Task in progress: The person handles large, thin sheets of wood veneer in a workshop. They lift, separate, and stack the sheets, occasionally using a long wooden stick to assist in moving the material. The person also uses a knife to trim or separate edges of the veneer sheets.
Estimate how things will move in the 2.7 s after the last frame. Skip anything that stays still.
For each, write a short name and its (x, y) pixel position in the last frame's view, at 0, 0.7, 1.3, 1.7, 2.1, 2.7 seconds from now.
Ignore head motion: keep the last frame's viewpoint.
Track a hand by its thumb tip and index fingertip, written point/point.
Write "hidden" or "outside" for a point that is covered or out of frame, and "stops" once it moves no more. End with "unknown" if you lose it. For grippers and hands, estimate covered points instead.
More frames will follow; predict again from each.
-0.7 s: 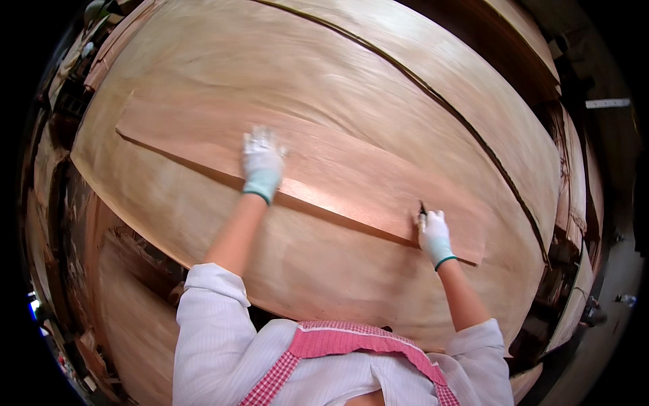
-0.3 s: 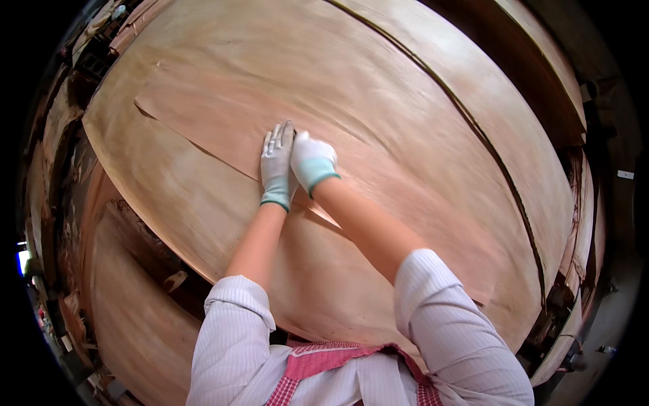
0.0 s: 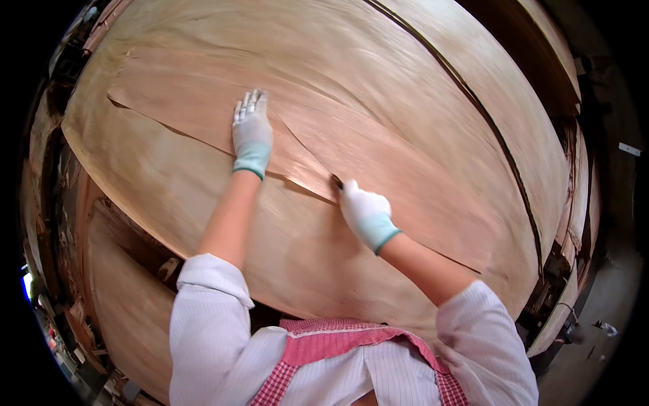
small dark knife: (338, 183) (451, 239) (274, 109) (407, 152) (472, 267) (502, 214)
left hand: (262, 111)/(262, 91) (338, 140)/(335, 116) (274, 113)/(271, 77) (317, 132)/(318, 107) (312, 131)/(317, 109) (324, 131)/(317, 125)
right hand: (344, 195)/(352, 195) (463, 242)/(461, 234) (284, 102)/(285, 102) (421, 164)/(426, 160) (471, 269)/(474, 268) (492, 220)/(499, 216)

